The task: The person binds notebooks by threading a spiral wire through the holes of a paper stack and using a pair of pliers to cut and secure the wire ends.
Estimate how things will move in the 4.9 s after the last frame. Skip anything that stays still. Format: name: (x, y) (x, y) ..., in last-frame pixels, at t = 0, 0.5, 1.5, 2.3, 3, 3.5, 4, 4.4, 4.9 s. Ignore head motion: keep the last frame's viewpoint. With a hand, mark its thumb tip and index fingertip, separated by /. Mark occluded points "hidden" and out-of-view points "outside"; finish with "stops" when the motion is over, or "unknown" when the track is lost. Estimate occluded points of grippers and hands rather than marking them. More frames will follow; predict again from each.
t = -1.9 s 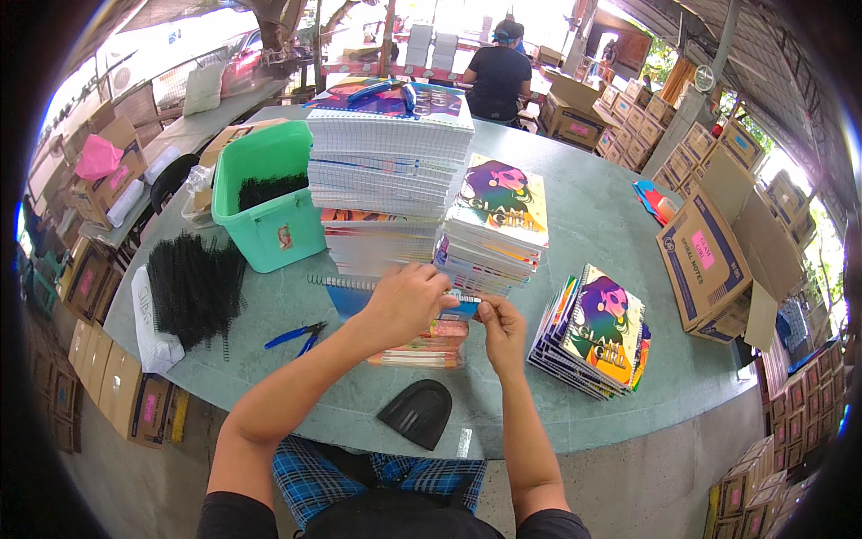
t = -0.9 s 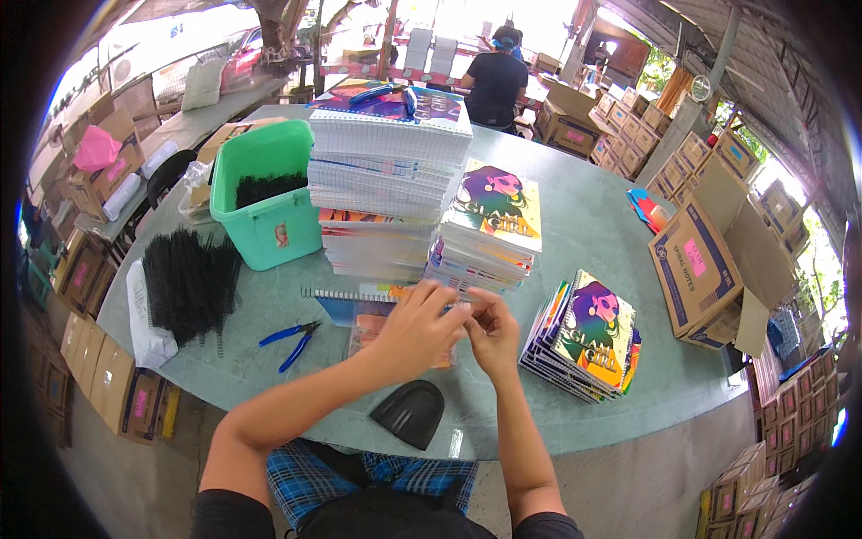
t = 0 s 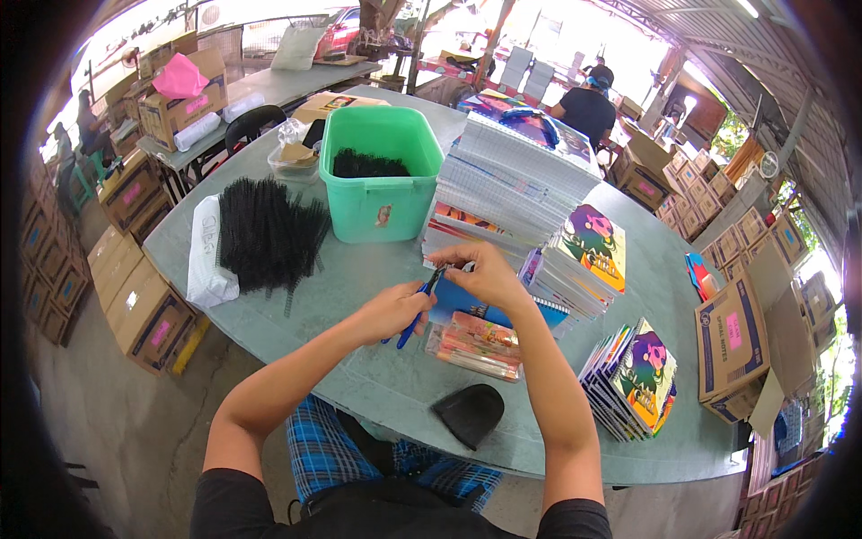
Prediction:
blue-handled pliers: (418, 310) (427, 311) (412, 221) (379, 288) (381, 311) (383, 312) (397, 323) (400, 322) (376, 325)
spiral notebook with blue back cover: (492, 305) (500, 311) (536, 293) (645, 379) (646, 372) (650, 370) stops
bundle of unbound blue-backed notebooks: (593, 245) (593, 245) (593, 245) (593, 245) (593, 245) (593, 245) (601, 245) (609, 258) (564, 294)
black spiral coil: (496, 286) (508, 299) (561, 272) (621, 358) (624, 347) (627, 349) (633, 356) stops
left hand: (425, 303)/(432, 304) (443, 291)/(445, 313) (423, 236)/(410, 211) (381, 301)/(375, 282) (381, 317)/(380, 297) (387, 323)/(382, 299) (401, 333)/(397, 310) (404, 333)/(401, 312) (484, 302)/(483, 269)
right hand: (449, 275)/(431, 261) (450, 280)/(460, 269) (575, 297)/(584, 294) (664, 400)/(669, 396) (612, 397)/(632, 377) (621, 390)/(634, 374) (554, 257)/(558, 234) (578, 276)/(574, 259) (623, 328)/(627, 304)

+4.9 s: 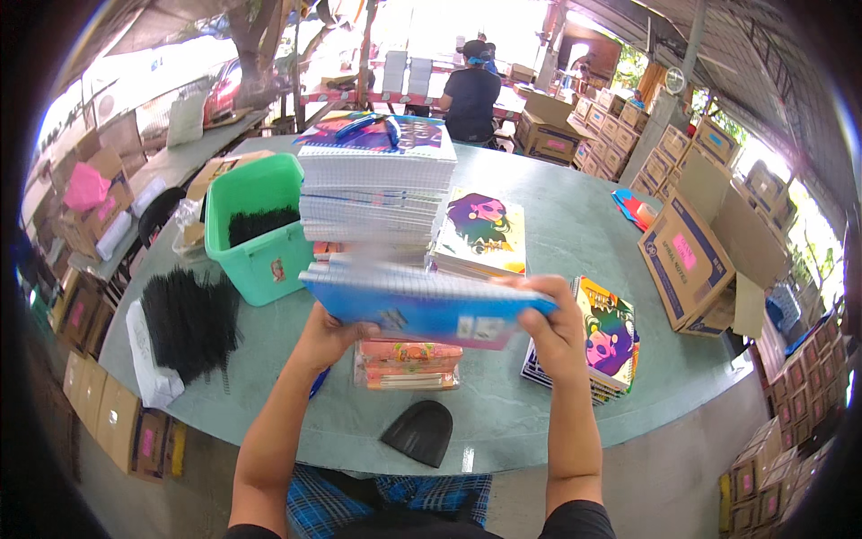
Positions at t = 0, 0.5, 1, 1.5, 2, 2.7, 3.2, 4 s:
bundle of unbound blue-backed notebooks: (424, 305) (398, 300) (408, 324) (402, 329) (408, 304) stops
black spiral coil: hidden hidden hidden hidden (213, 347) (321, 339) (331, 334) (291, 346)
left hand: (378, 328)/(371, 294) (365, 326)/(354, 303) (334, 309)/(348, 292) (243, 326)/(234, 331) (212, 314)/(208, 314) (332, 345)/(330, 333) (340, 334)/(335, 331) (324, 323)/(317, 311)
right hand: (520, 312)/(518, 284) (473, 287)/(465, 270) (454, 302)/(461, 293) (477, 300)/(466, 307) (434, 295)/(442, 274) (352, 335)/(361, 316) (358, 334)/(352, 320) (354, 332)/(347, 320)

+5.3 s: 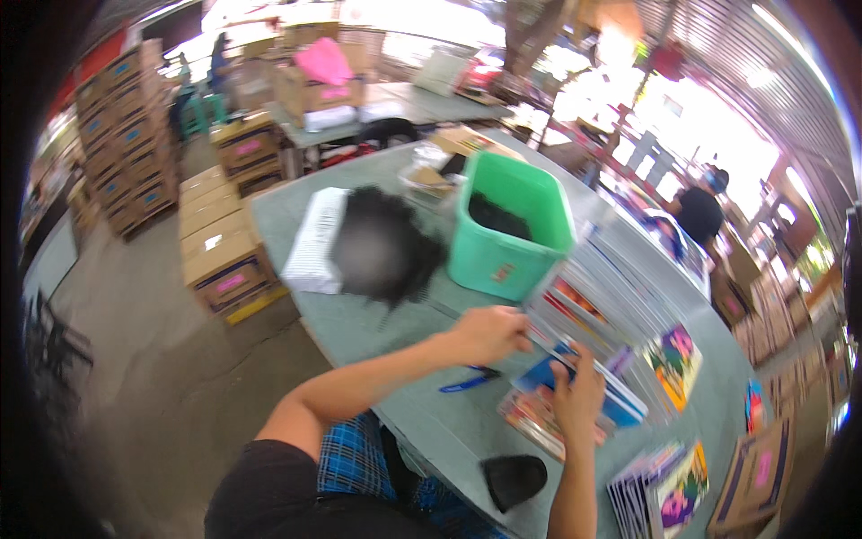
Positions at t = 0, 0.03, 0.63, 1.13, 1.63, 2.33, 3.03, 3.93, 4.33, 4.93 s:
black rubber pad: (513, 480) (513, 480) (542, 435) (530, 370) (517, 420) (567, 361) (568, 394) (523, 455) stops
spiral notebook with blue back cover: (582, 391) (581, 393) (586, 395) (586, 394) (565, 388) (572, 390) (571, 391) (567, 385) (561, 385) (565, 379)
black spiral coil: (498, 330) (509, 334) (521, 340) (531, 345) (521, 341) hidden hidden (535, 345) (526, 353) (533, 347)
left hand: (527, 351)/(522, 340) (536, 349)/(532, 338) (535, 421)/(553, 403) (515, 341)/(528, 329) (510, 393)/(526, 387) (546, 350)/(560, 332) (550, 376)/(567, 365) (554, 382)/(568, 371) (550, 381)/(559, 370) (557, 378)/(567, 368)
right hand: (556, 365)/(567, 355) (559, 367)/(570, 356) (591, 391)/(597, 387) (573, 374)/(577, 371) (561, 382)/(567, 377) (596, 410)/(598, 404) (587, 402)/(588, 395) (570, 398)/(581, 382) (565, 398)/(573, 381) (571, 384)/(578, 376)

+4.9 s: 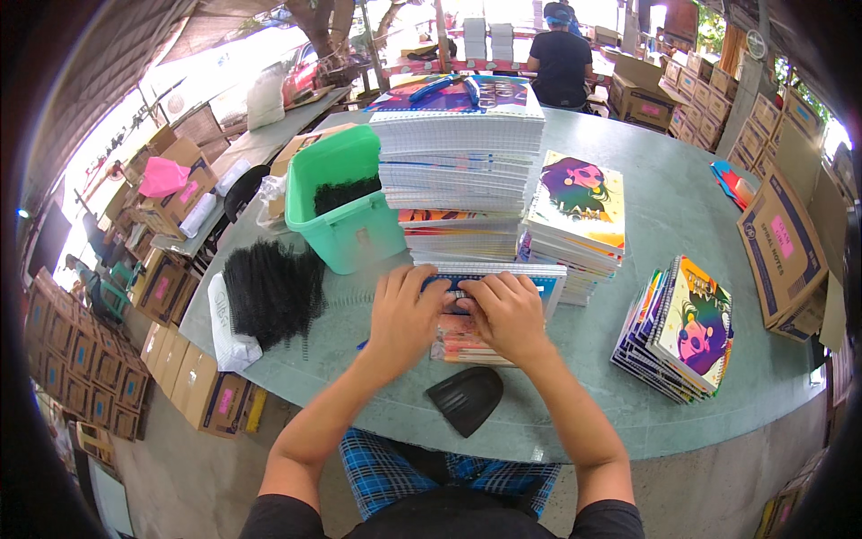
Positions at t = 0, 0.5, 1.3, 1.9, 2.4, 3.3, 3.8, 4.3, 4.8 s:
black rubber pad: (467, 398) (475, 404) (445, 348) (465, 282) (474, 330) (502, 365) (486, 402) stops
spiral notebook with blue back cover: (455, 302) (455, 308) (466, 298) (484, 300) (478, 296) (464, 332) (481, 313) (475, 314) (459, 309)
black spiral coil: (397, 295) (395, 299) (430, 281) (438, 279) (444, 277) (408, 355) (436, 298) (450, 303) (451, 295)
left hand: (445, 307)/(446, 292) (480, 392)/(487, 355) (440, 333)/(448, 314) (445, 296)/(446, 272) (462, 305)/(466, 285) (492, 349)/(495, 328) (487, 321)/(491, 299) (497, 317)/(491, 303) (532, 320)/(538, 299)
right hand: (467, 302)/(468, 290) (456, 302)/(467, 290) (484, 302)/(487, 290) (511, 298)/(512, 287) (509, 306)/(510, 291) (531, 312)/(503, 307) (510, 314)/(507, 300) (520, 313)/(518, 301) (517, 319)/(516, 307)

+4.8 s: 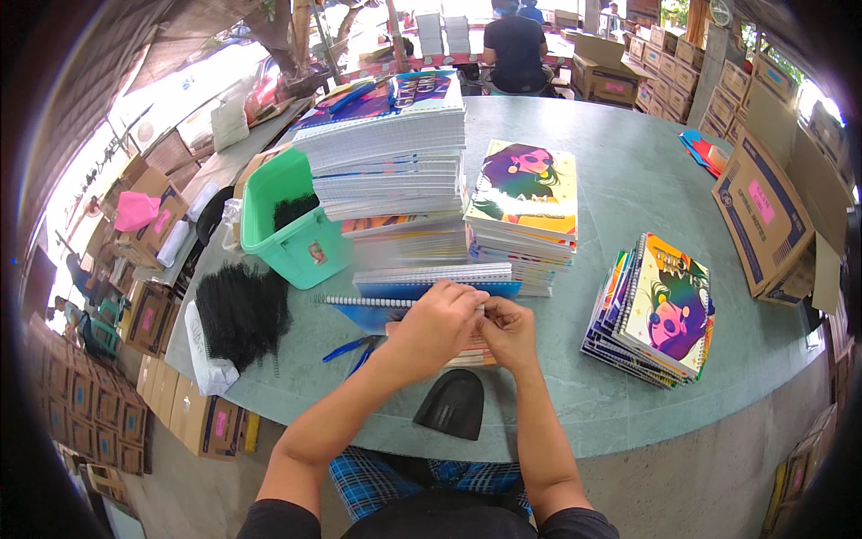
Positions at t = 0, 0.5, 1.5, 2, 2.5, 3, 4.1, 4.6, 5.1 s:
blue-handled pliers: (356, 350) (356, 350) (319, 341) (302, 334) (294, 345) (204, 225) (325, 353) (275, 365) (275, 365)
spiral notebook with blue back cover: (408, 315) (391, 316) (377, 313) (371, 318) (373, 318) (369, 326) (677, 304) (653, 310) (653, 310)
bundle of unbound blue-backed notebooks: (438, 280) (438, 280) (438, 280) (438, 280) (438, 280) (438, 280) (438, 280) (438, 280) (421, 306)
black spiral coil: (399, 302) (382, 301) (382, 294) (381, 299) (383, 302) (377, 311) (639, 286) (629, 290) (615, 296)
left hand: (481, 320)/(485, 298) (475, 316)/(477, 301) (337, 352)/(349, 328) (339, 328)/(337, 336) (344, 350)/(350, 342) (256, 213)/(256, 213) (345, 351)/(332, 332) (313, 313)/(304, 317) (265, 304)/(259, 307)
right hand: (473, 318)/(470, 307) (475, 315)/(472, 303) (354, 299)/(331, 288) (348, 307)/(337, 299) (351, 302)/(355, 296) (349, 331)/(343, 322) (644, 270)/(652, 273) (575, 287)/(585, 275) (492, 269)/(494, 273)

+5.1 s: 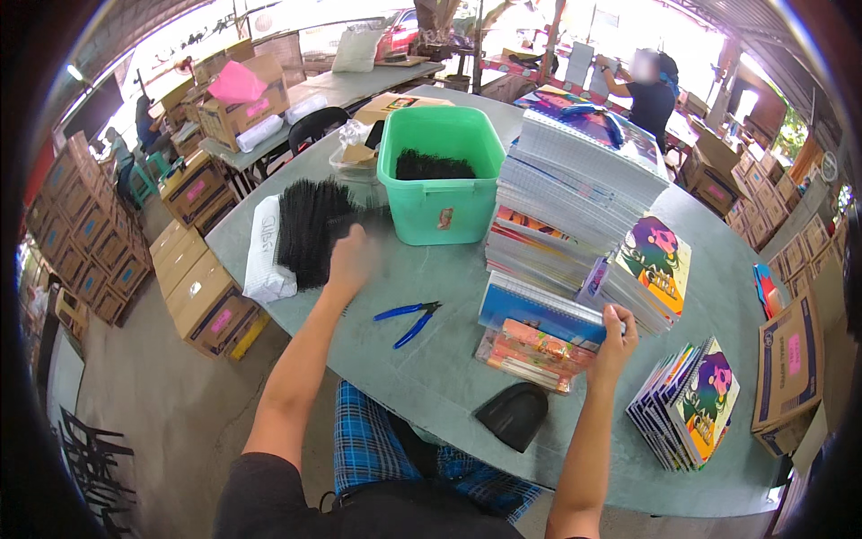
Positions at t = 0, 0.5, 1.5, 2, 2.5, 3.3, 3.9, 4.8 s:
black rubber pad: (515, 415) (515, 415) (515, 415) (515, 415) (515, 415) (477, 303) (482, 365) (523, 309)
spiral notebook with blue back cover: hidden hidden (558, 325) (554, 321) (559, 318) (546, 314) (535, 317) (553, 320)
bundle of unbound blue-backed notebooks: (545, 317) (557, 315) (566, 295) stops
black spiral coil: (358, 218) (388, 236) (474, 287) (467, 286) (475, 274) (468, 278) (462, 282) hidden
left hand: (367, 238)/(356, 238) (444, 246)/(448, 234) (478, 298)/(474, 287) (448, 301)/(448, 289) (474, 278)/(470, 264) (467, 303)/(473, 278) (483, 349)/(494, 338) (506, 287)/(520, 266)
right hand: (609, 313)/(606, 317) (525, 302)/(537, 268) (494, 300)/(501, 293) (500, 300)/(501, 287) (498, 289)/(512, 274) (530, 307)/(533, 303) (531, 314)/(533, 309) (569, 324)/(570, 313)

